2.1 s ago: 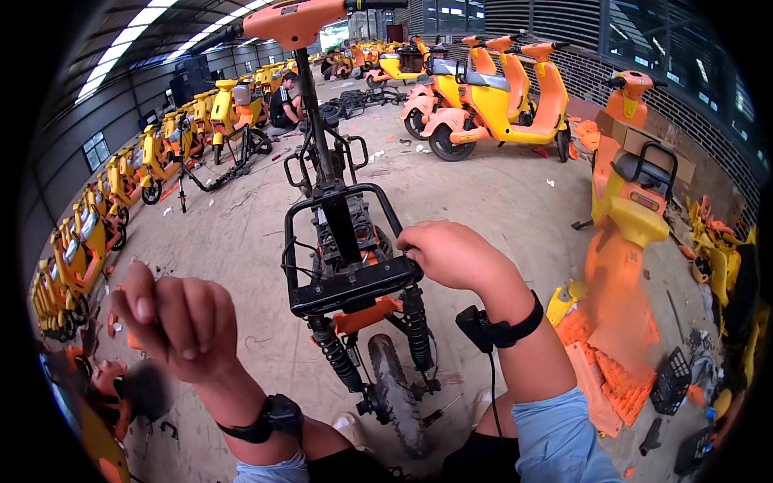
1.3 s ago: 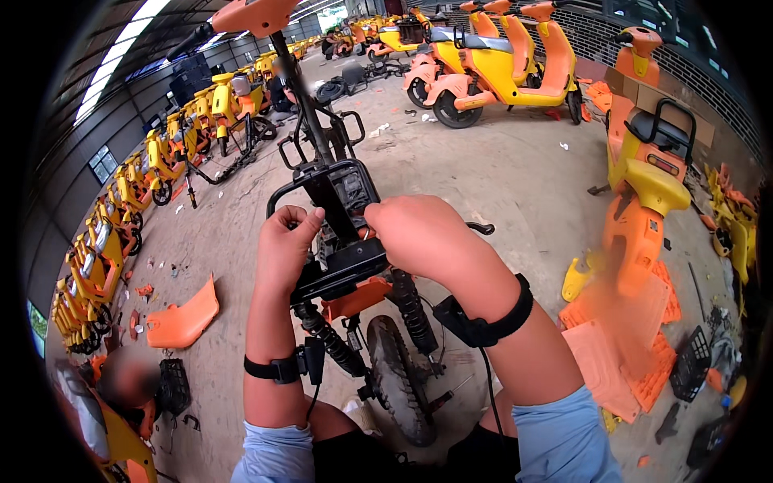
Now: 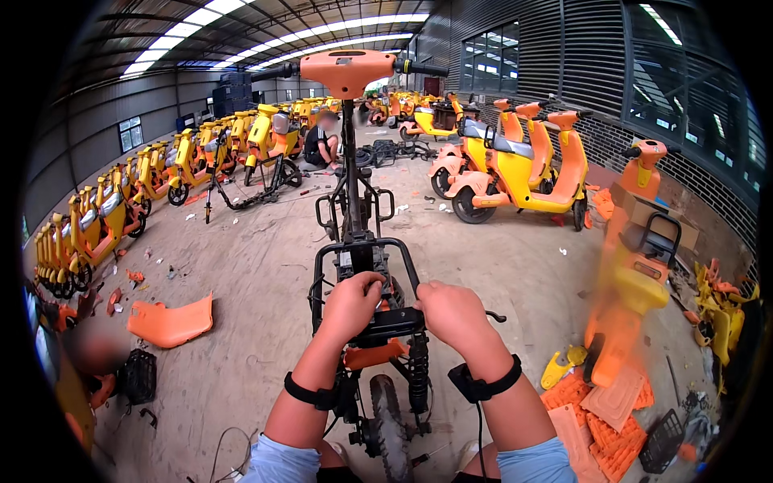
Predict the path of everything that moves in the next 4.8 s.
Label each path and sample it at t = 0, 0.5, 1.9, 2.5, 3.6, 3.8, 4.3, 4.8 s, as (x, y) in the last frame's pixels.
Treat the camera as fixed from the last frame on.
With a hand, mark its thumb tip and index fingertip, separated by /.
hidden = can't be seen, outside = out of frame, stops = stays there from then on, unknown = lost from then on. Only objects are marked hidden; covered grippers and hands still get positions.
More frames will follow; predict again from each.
dark metal ring wrench: (490, 314) (497, 318) (495, 330) (485, 326) (491, 318) (497, 327) (487, 321) (461, 318)
right hand: (418, 304)/(427, 303) (423, 307)/(428, 305) (415, 305)/(427, 302) (413, 301)/(428, 301) (413, 302)/(431, 301) (417, 300)/(432, 300) (422, 305)/(427, 304) (410, 300)/(411, 297)

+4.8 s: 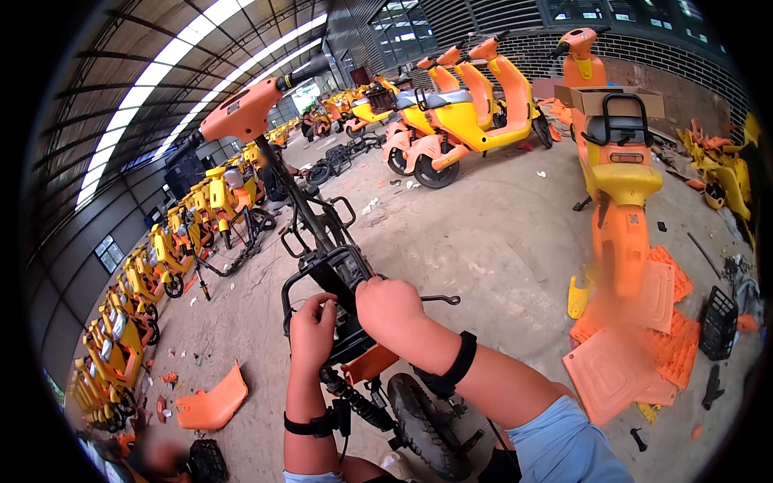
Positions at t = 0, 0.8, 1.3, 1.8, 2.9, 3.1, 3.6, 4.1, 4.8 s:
dark metal ring wrench: (430, 298) (448, 297) (456, 298) (449, 292) (441, 294) (444, 293) (449, 291) (456, 287) (466, 280)
right hand: (370, 302)/(371, 298) (386, 303)/(388, 302) (382, 299)/(395, 299) (387, 308)/(388, 305) (381, 307)/(382, 305) (378, 306)/(383, 305) (383, 304)/(385, 297) (308, 303)/(280, 223) (384, 298)/(392, 290)

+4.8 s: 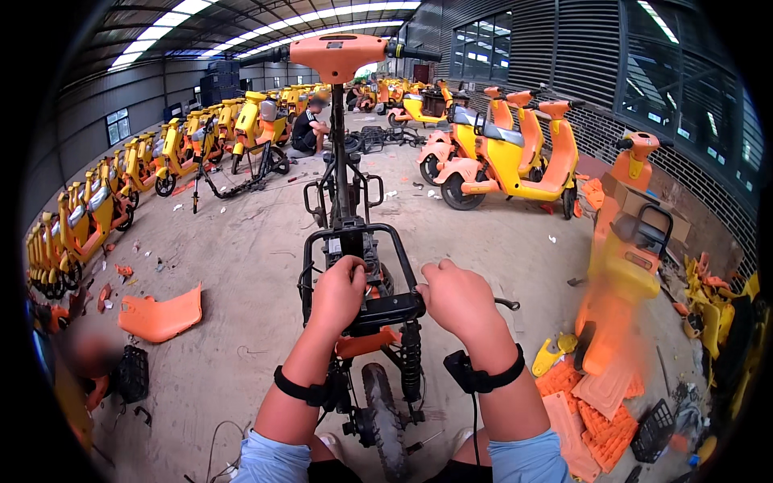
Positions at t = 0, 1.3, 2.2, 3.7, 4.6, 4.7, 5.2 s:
dark metal ring wrench: (500, 302) (469, 307) (482, 306) (461, 274) (427, 275) (424, 276) (429, 283)
left hand: (361, 265)/(361, 265) (381, 271)/(379, 224) (393, 316)/(392, 310) (382, 286)/(385, 278) (394, 291)/(402, 280) (392, 295)/(403, 284) (393, 299)/(410, 285)
right hand: (421, 289)/(429, 284) (403, 291)/(411, 293) (409, 290)/(422, 290) (475, 230)/(471, 218) (451, 239)/(451, 230) (445, 241)/(445, 233) (449, 267)/(446, 265)

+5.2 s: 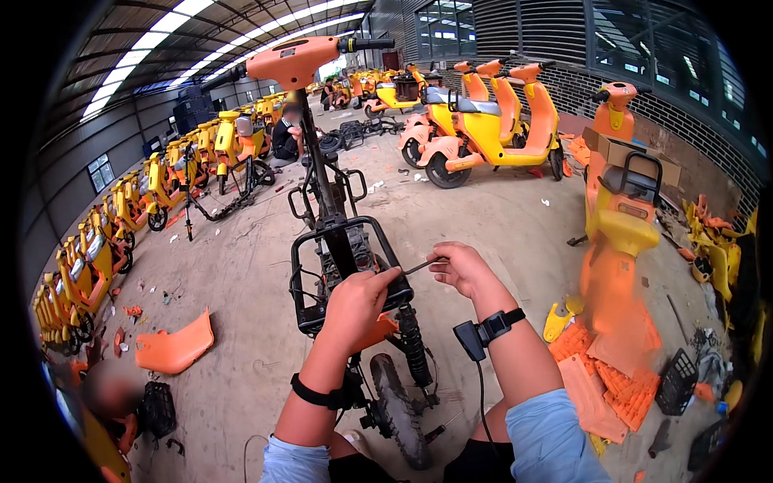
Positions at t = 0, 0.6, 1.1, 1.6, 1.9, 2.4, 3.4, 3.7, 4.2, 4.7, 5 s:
dark metal ring wrench: (419, 267) (417, 263) (417, 269) (421, 288) (416, 287) (408, 288) (416, 274) (411, 270) (412, 269) (402, 274) (414, 285)
right hand: (436, 248)/(434, 246) (427, 260)/(420, 251) (425, 274)/(428, 269) (436, 312)/(441, 301) (437, 307)/(436, 299) (420, 314)/(427, 301) (431, 278)/(421, 270) (430, 267)/(419, 262) (430, 266)/(416, 261) (417, 284)/(416, 273) (429, 306)/(433, 299)

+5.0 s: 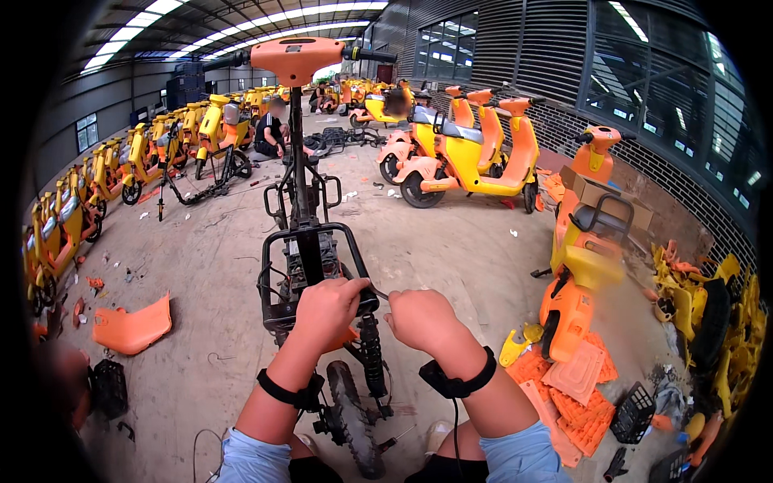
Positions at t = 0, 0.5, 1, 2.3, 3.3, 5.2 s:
dark metal ring wrench: (382, 295) (357, 306) (365, 294) (390, 282) (385, 277) (391, 284)
right hand: (395, 317)/(399, 310) (357, 336)/(360, 309) (370, 322)/(375, 308) (400, 280)/(389, 272) (404, 275)/(391, 268) (406, 288)/(397, 281)

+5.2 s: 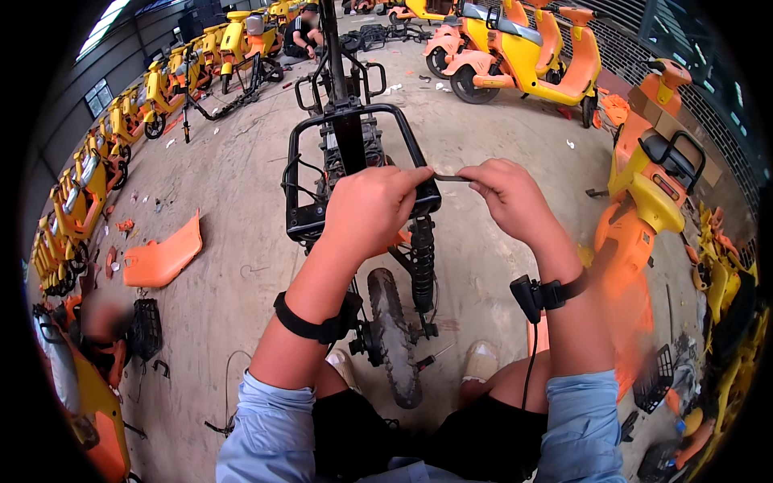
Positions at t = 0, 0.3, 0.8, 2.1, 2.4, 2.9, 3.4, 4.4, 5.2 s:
dark metal ring wrench: (454, 179) (446, 177) (447, 183) (452, 178) (451, 188) (446, 185) (451, 174) (447, 173) (447, 193)
right hand: (474, 185)/(463, 175) (472, 172)/(457, 165) (461, 211)/(468, 193) (467, 177)/(459, 170) (462, 208)/(470, 203) (464, 213)/(464, 200) (482, 180)/(462, 171) (459, 188)/(457, 178) (467, 217)/(469, 213)

